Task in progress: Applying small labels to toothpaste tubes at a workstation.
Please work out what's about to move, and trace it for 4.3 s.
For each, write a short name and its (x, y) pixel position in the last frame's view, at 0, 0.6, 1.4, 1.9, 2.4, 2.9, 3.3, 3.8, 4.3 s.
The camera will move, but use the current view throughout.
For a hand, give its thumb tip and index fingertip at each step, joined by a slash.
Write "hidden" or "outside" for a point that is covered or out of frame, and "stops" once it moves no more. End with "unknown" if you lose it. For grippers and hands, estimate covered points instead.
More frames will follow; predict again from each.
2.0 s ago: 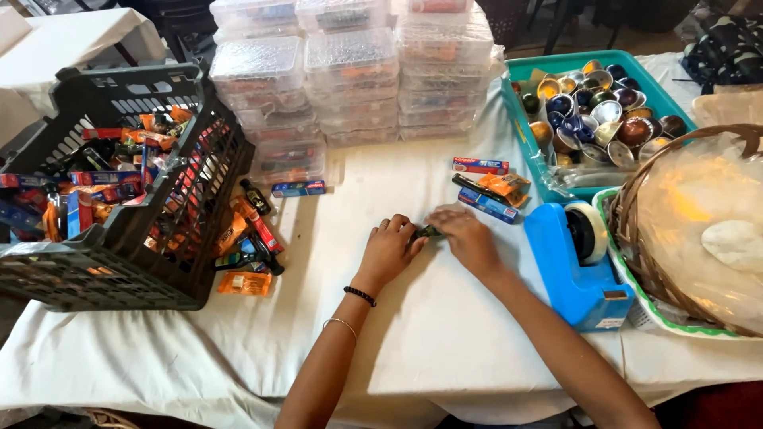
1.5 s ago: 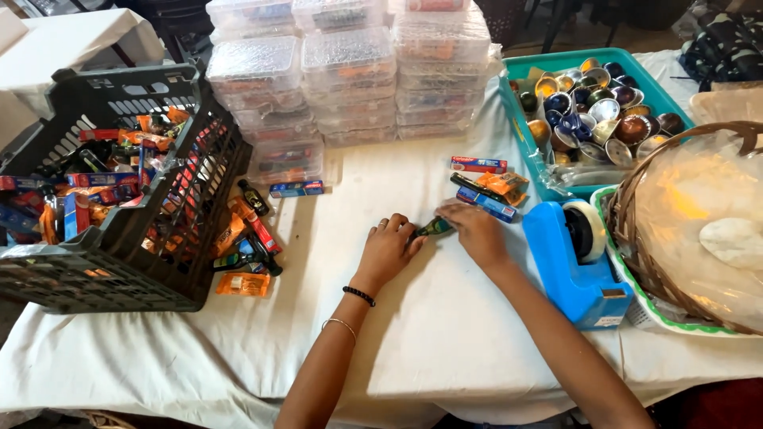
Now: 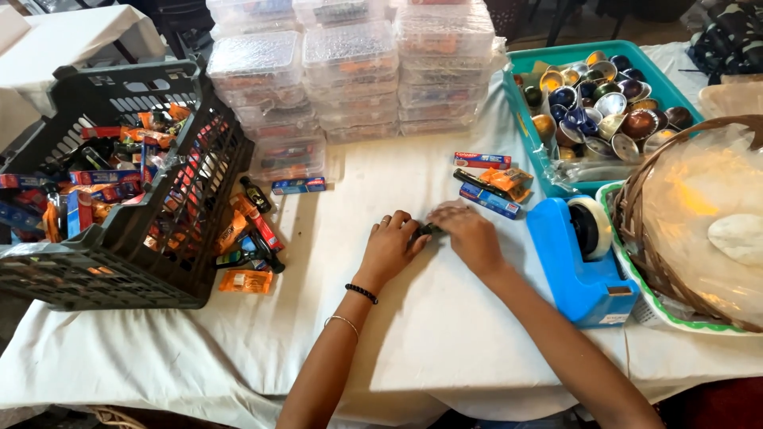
small dark green bottle: (427, 229) (437, 223) (434, 225) (437, 223) (432, 227) (443, 222) (431, 227) (431, 228) (442, 222)
right hand: (450, 228)/(430, 218) (443, 233)/(423, 221) (456, 222)/(436, 213) (443, 232)/(424, 222) (453, 226)/(432, 217) (467, 214)/(451, 206) (450, 226)/(430, 217) (449, 228)/(430, 218) (465, 214)/(449, 206)

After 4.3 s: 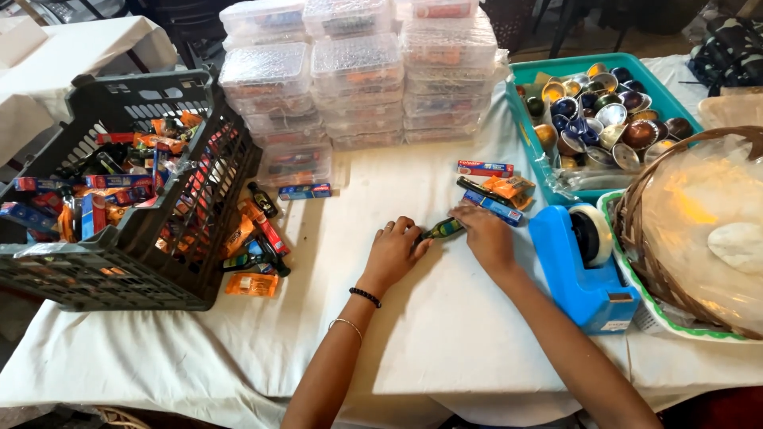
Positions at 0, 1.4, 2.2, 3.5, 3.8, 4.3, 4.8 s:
right hand: (466, 220)/(451, 212) (466, 227)/(447, 217) (450, 234)/(432, 226) (455, 232)/(435, 221) (446, 242)/(425, 229) (464, 223)/(446, 216) (444, 243)/(424, 230)

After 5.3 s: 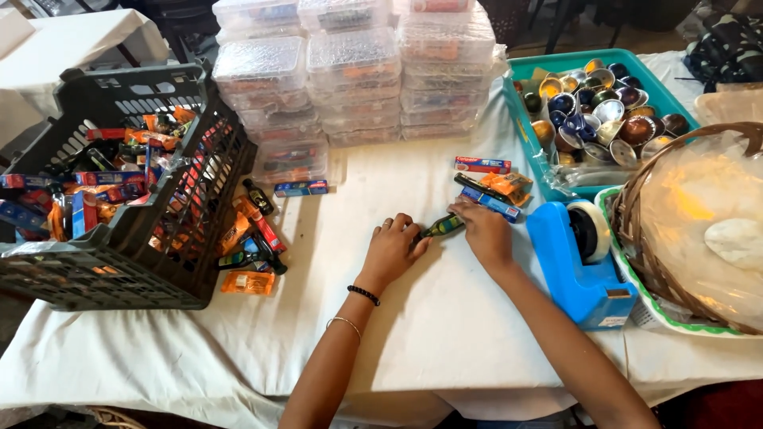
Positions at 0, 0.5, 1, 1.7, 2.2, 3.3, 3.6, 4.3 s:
small dark green bottle: (444, 225) (429, 231) (430, 225) (422, 224) (417, 231) (417, 224) (423, 224) (424, 230)
left hand: (427, 242)/(419, 234) (426, 241)/(417, 233) (417, 232)/(408, 236) (402, 221)/(392, 211) (421, 239)/(418, 211) (412, 228)/(408, 218) (419, 230)/(420, 223) (426, 238)/(423, 223)
right hand: (461, 213)/(451, 206) (447, 233)/(427, 223) (452, 223)/(438, 217) (453, 226)/(432, 213) (432, 240)/(421, 225) (437, 232)/(424, 219) (434, 233)/(430, 213) (437, 237)/(429, 219)

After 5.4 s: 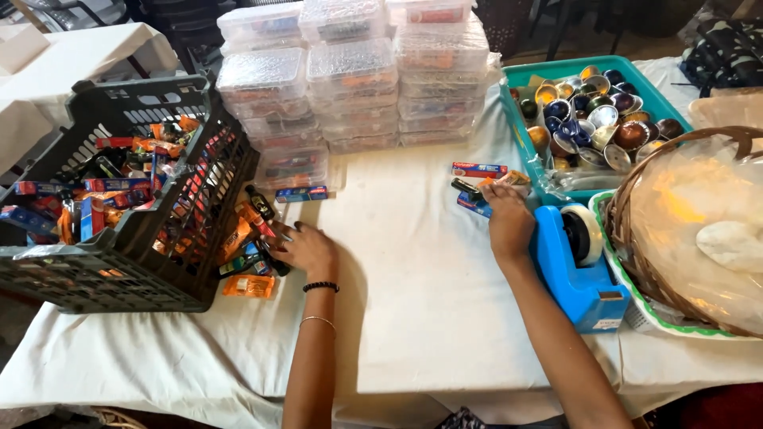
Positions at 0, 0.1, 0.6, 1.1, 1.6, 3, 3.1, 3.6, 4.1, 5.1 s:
small dark green bottle: (473, 189) (473, 190) (479, 191) (499, 191) stops
red and blue toothpaste box: (261, 226) (260, 224) hidden hidden hidden (251, 190) (253, 199) (429, 231) stops
blue toothpaste box: (250, 249) (250, 249) (254, 251) hidden hidden (290, 247) stops
left hand: (313, 230)/(296, 226) (309, 232)/(297, 229) (283, 231)/(266, 217) (285, 236)/(258, 221) (277, 223)/(262, 198) (249, 204)/(238, 188) (258, 204)/(254, 185) (417, 242)/(422, 217) (406, 246)/(407, 229) (420, 249)/(414, 217)
right hand: (495, 201)/(484, 185) (493, 199)/(484, 188) (492, 203)/(482, 195) (466, 214)/(455, 211) (458, 220)/(446, 217) (451, 223)/(442, 219) (450, 223)/(441, 219) (458, 219)/(445, 212) (456, 221)/(445, 216) (453, 231)/(440, 217)

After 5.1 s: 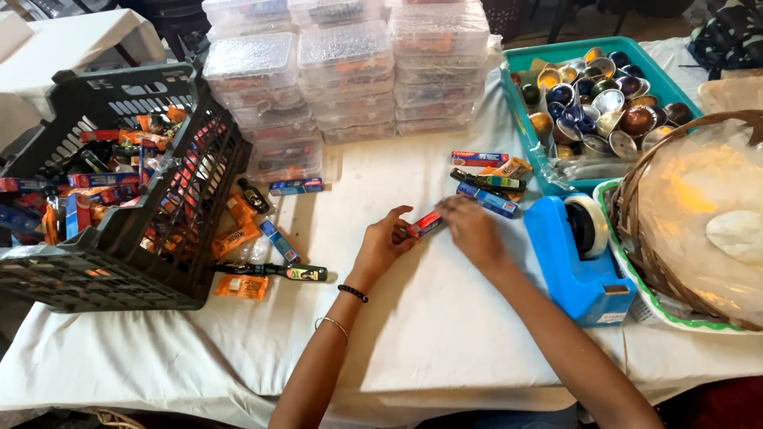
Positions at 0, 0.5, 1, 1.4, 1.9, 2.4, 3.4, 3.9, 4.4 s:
red and blue toothpaste box: (423, 224) (424, 222) (423, 222) (425, 224) (432, 219) (423, 225) (435, 217) (427, 226) (437, 217)
left hand: (416, 241)/(410, 208) (414, 239)/(409, 229) (409, 241)/(409, 221) (409, 251)/(411, 225) (412, 247)/(413, 224) (411, 248)/(413, 221) (409, 249)/(409, 202) (413, 246)/(415, 216) (410, 247)/(415, 218)
right hand: (450, 222)/(436, 208) (454, 218)/(435, 208) (452, 218)/(440, 209) (445, 223)/(432, 214) (428, 246)/(413, 237) (447, 223)/(433, 213) (429, 241)/(410, 237) (463, 220)/(441, 208) (432, 243)/(413, 236)

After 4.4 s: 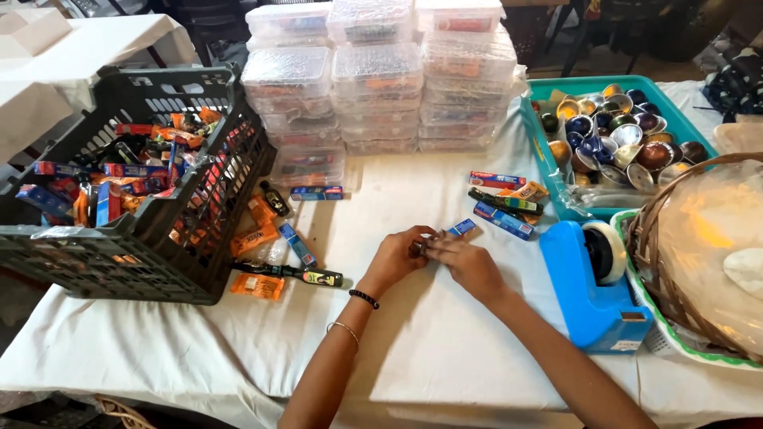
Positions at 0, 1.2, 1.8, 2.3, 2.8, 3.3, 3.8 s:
right hand: (446, 258)/(428, 250) (464, 242)/(449, 228) (466, 241)/(450, 226) (463, 239)/(450, 227) (466, 241)/(450, 226) (470, 237)/(451, 226) (475, 234)/(459, 223)

